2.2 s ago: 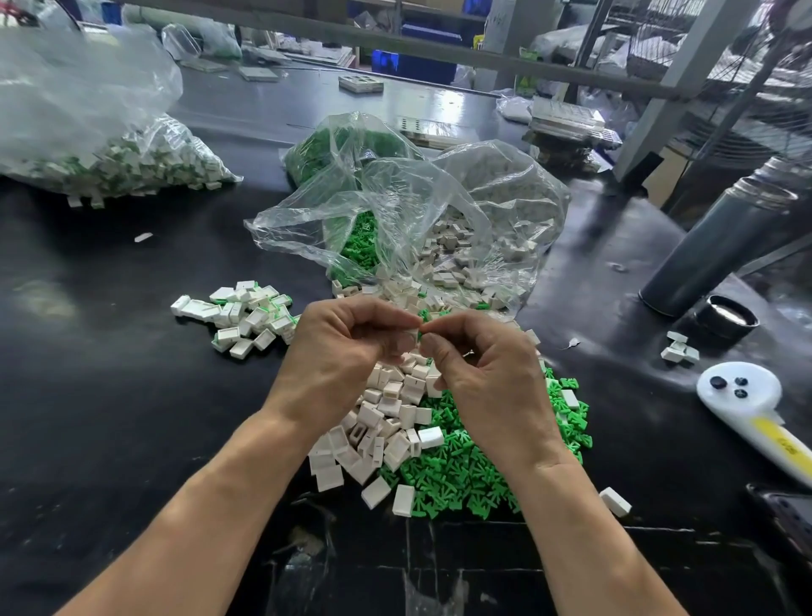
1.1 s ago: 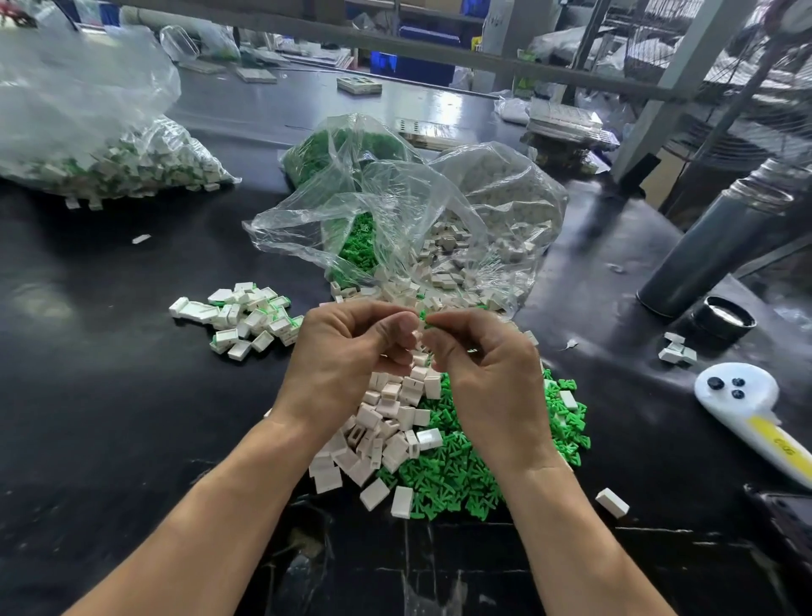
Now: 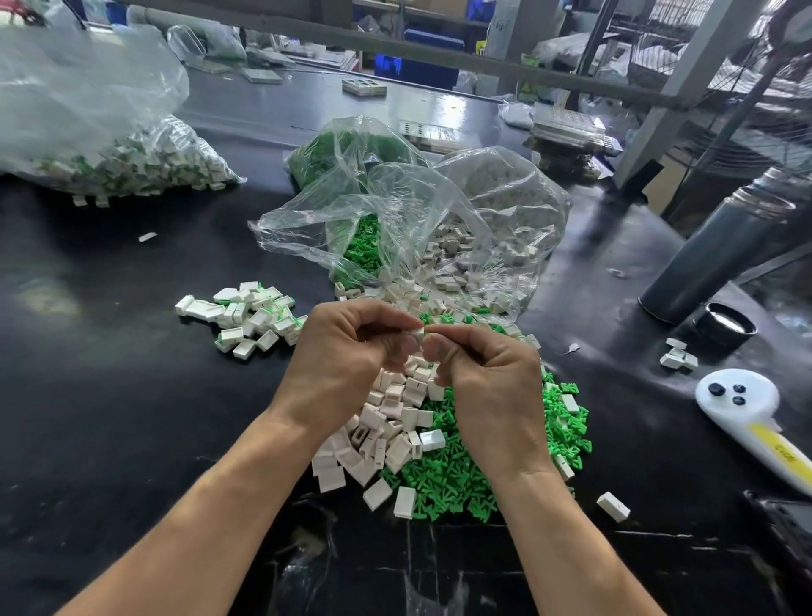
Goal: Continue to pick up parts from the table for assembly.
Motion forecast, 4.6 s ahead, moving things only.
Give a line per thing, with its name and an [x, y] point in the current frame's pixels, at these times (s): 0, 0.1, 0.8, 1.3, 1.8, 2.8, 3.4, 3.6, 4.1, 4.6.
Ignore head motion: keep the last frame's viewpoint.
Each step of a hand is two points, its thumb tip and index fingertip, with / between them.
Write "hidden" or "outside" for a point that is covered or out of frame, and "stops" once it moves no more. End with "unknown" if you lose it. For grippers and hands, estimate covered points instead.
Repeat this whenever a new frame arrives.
small white plastic housing: [417, 333] [419, 331] [423, 331] [422, 328] [429, 326] hidden hidden [423, 315] [423, 330] hidden
small green plastic insert: [424, 334] [426, 333] [431, 325] [427, 318] [436, 319] hidden [446, 320] [432, 314] [436, 321] hidden
left hand: [407, 344]/[420, 327] [411, 340]/[419, 325] [428, 343]/[423, 330] [428, 340]/[426, 311] [438, 342]/[430, 319] [452, 339]/[456, 338] [442, 329]/[441, 324] [431, 324]/[427, 315] [438, 342]/[433, 325] [292, 316]/[287, 308]
right hand: [426, 340]/[421, 333] [433, 334]/[425, 326] [440, 317]/[412, 343] [438, 322]/[427, 322] [449, 298]/[403, 336] [466, 305]/[405, 308] [469, 293]/[416, 342] [448, 308]/[439, 325] [439, 322]/[434, 332] [470, 315]/[464, 332]

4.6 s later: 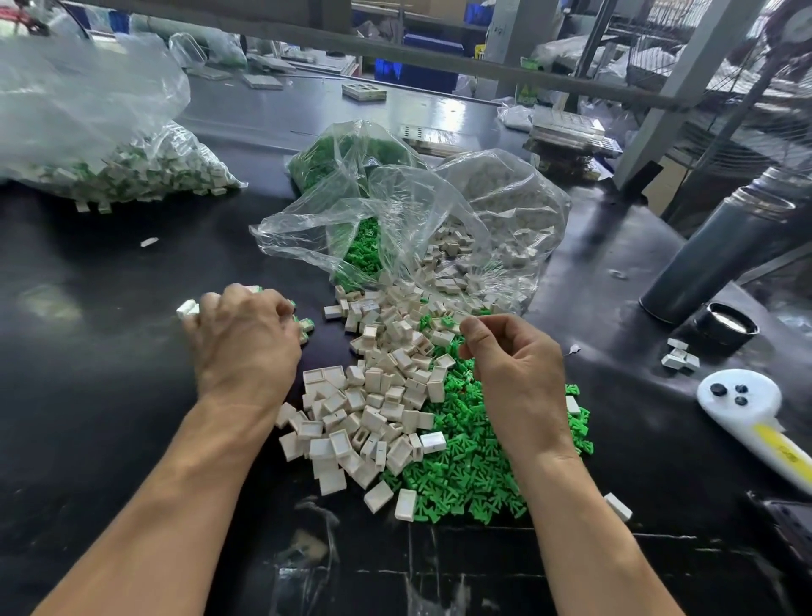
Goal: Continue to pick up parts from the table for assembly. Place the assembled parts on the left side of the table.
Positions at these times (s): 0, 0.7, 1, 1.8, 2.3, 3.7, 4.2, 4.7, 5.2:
small white plastic housing: hidden hidden hidden [393, 320] [408, 324] [421, 326] [423, 336] stops
small green plastic insert: hidden hidden hidden hidden [443, 324] [431, 328] stops
left hand: [292, 319]/[287, 311] [355, 325]/[353, 318] [412, 373]/[396, 354] [402, 328]/[397, 314] [412, 338]/[411, 312] [417, 328]/[427, 331] [424, 343]/[426, 324] [422, 348]/[419, 326] [424, 347]/[419, 326]
right hand: [469, 317]/[464, 334] [470, 345]/[470, 347] [468, 353]/[475, 344] [460, 342]/[457, 340] [447, 332]/[450, 319] [437, 332]/[429, 322] [439, 338]/[436, 319] [430, 345]/[433, 329] [430, 346]/[436, 330]

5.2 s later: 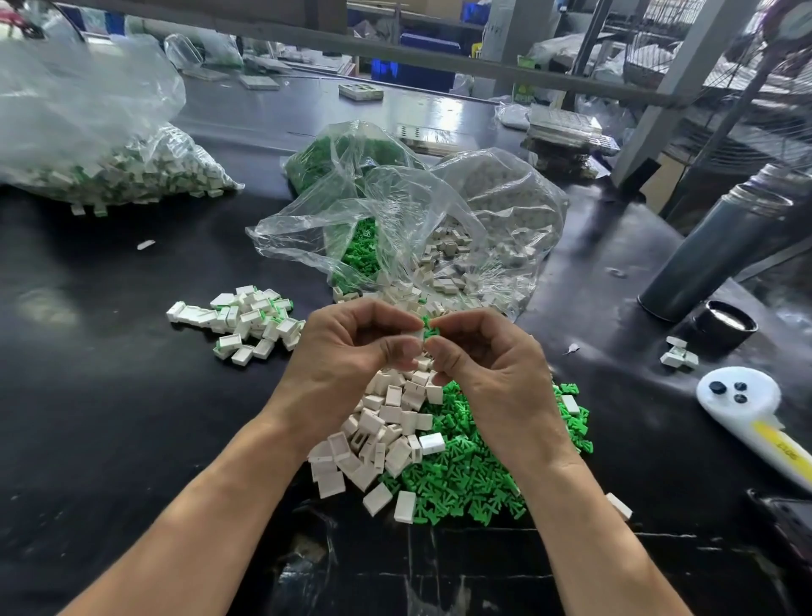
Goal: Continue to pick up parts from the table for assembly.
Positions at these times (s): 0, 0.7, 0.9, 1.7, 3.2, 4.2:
left hand: [422, 348]/[418, 327] [410, 340]/[410, 323] [414, 343]/[412, 325] [414, 353]/[420, 331] [427, 331]/[425, 319] [441, 341]/[446, 338]
right hand: [428, 347]/[435, 331] [417, 348]/[431, 331] [419, 349]/[433, 332] [423, 355]/[424, 351] [463, 294]/[404, 351] [459, 296]/[399, 347]

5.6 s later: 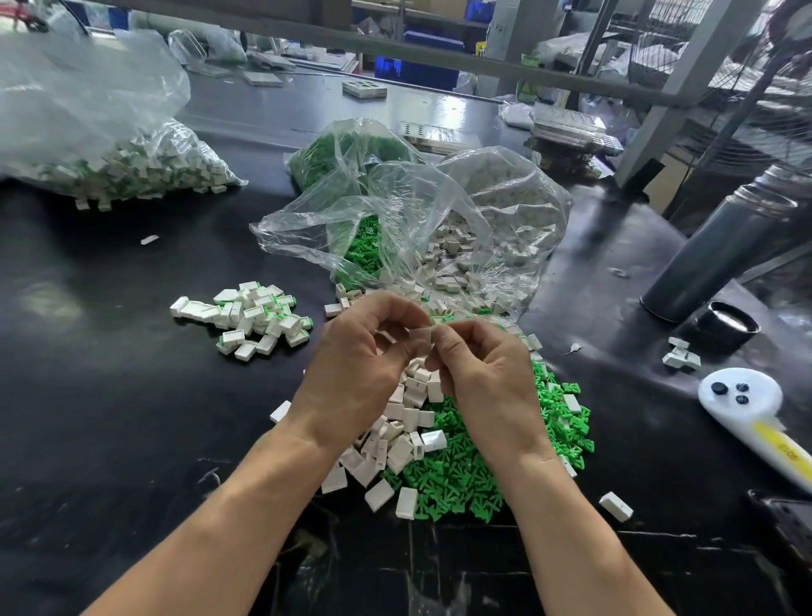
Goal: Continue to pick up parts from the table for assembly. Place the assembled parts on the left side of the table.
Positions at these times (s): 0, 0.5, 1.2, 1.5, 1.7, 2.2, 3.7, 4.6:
small white plastic housing: hidden hidden hidden hidden hidden [393, 350] [422, 331] hidden
left hand: [428, 342]/[425, 323] [442, 351]/[437, 333] [294, 308]/[283, 305] [300, 301]/[284, 294] [361, 320]/[356, 317] [412, 365]/[416, 343] [430, 345]/[427, 323] [405, 300]/[401, 314]
right hand: [436, 327]/[427, 340] [436, 331]/[436, 349] [468, 326]/[466, 351] [482, 332]/[492, 348] [475, 335]/[486, 355] [455, 355]/[458, 360] [456, 321]/[453, 323] [445, 326]/[447, 312]

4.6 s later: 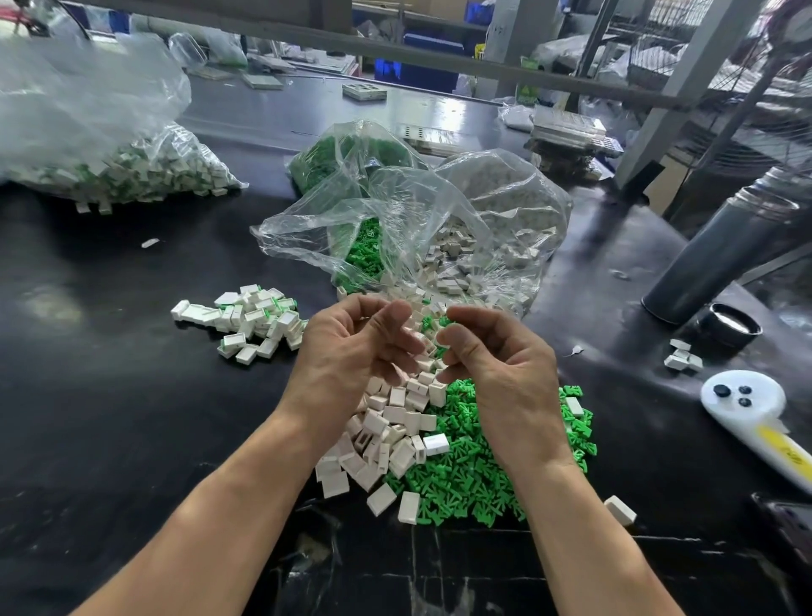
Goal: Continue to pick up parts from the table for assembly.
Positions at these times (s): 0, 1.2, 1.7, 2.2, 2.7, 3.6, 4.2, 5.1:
small white plastic housing: hidden hidden [420, 326] [423, 323] [423, 334] [417, 339] [419, 341] [435, 332]
small green plastic insert: [443, 321] [421, 335] [437, 332] [438, 323] [430, 338] [423, 341] [433, 334] [448, 322]
left hand: [407, 303]/[403, 317] [411, 300]/[401, 343] [428, 324]/[413, 336] [426, 326]/[419, 332] [425, 336]/[421, 331] [416, 346]/[415, 340] [417, 346]/[415, 343] [449, 347]/[436, 322]
right hand: [447, 330]/[449, 316] [409, 350]/[418, 329] [419, 344]/[428, 327] [439, 335]/[444, 325] [433, 347]/[432, 335] [430, 346]/[430, 341] [427, 350]/[424, 351] [466, 303]/[417, 360]

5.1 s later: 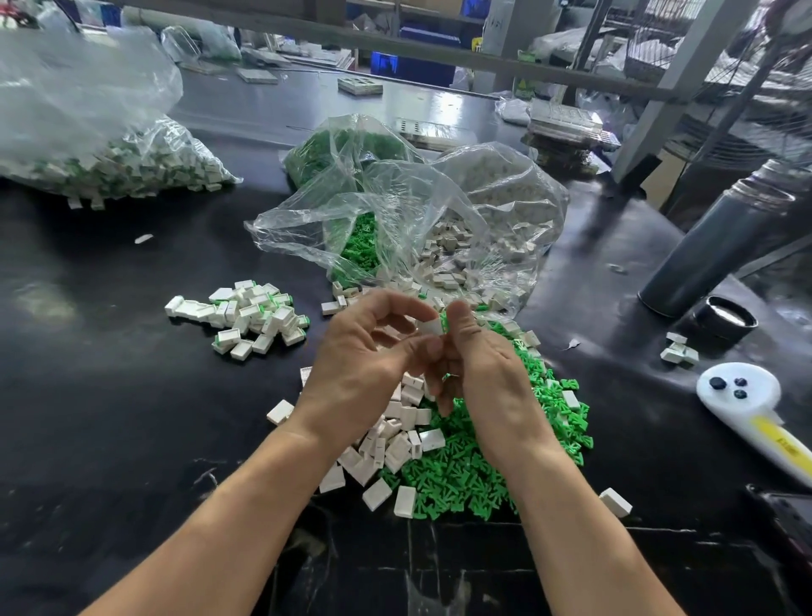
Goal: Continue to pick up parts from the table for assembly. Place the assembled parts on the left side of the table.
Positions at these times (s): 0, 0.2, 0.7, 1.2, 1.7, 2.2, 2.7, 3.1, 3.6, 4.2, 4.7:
left hand: [444, 341]/[431, 316] [439, 332]/[435, 315] [443, 333]/[441, 327] [451, 331]/[448, 325] [456, 330]/[452, 324] [433, 325]/[429, 314] [441, 339]/[433, 327] [324, 316]/[320, 311] [291, 325]/[293, 312] [326, 317]/[333, 301] [344, 333]/[340, 323]
right hand: [461, 296]/[412, 354] [459, 293]/[408, 340] [456, 289]/[408, 351] [461, 300]/[402, 315] [469, 296]/[407, 320] [438, 310]/[433, 317] [441, 319]/[434, 333] [452, 317]/[448, 343] [457, 326]/[455, 341] [466, 328]/[462, 340] [463, 347]/[467, 332]

